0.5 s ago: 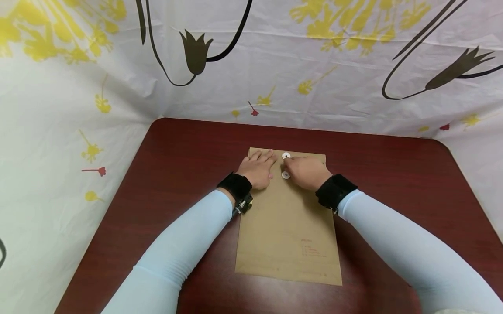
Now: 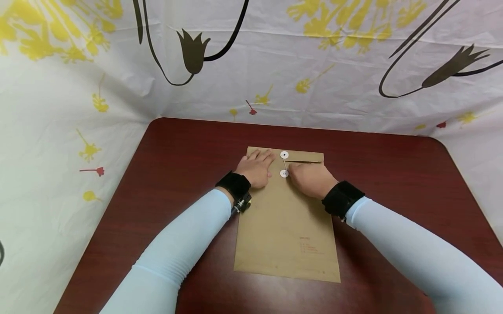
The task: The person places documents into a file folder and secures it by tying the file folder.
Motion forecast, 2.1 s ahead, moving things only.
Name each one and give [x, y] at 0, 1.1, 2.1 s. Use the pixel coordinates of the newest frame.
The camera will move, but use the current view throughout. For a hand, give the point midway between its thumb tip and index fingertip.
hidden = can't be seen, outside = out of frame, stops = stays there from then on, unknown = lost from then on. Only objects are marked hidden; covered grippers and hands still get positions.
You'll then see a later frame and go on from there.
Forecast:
brown paper file folder: [287, 215] [287, 215] [292, 201]
right hand: [297, 175] [302, 179] [306, 170]

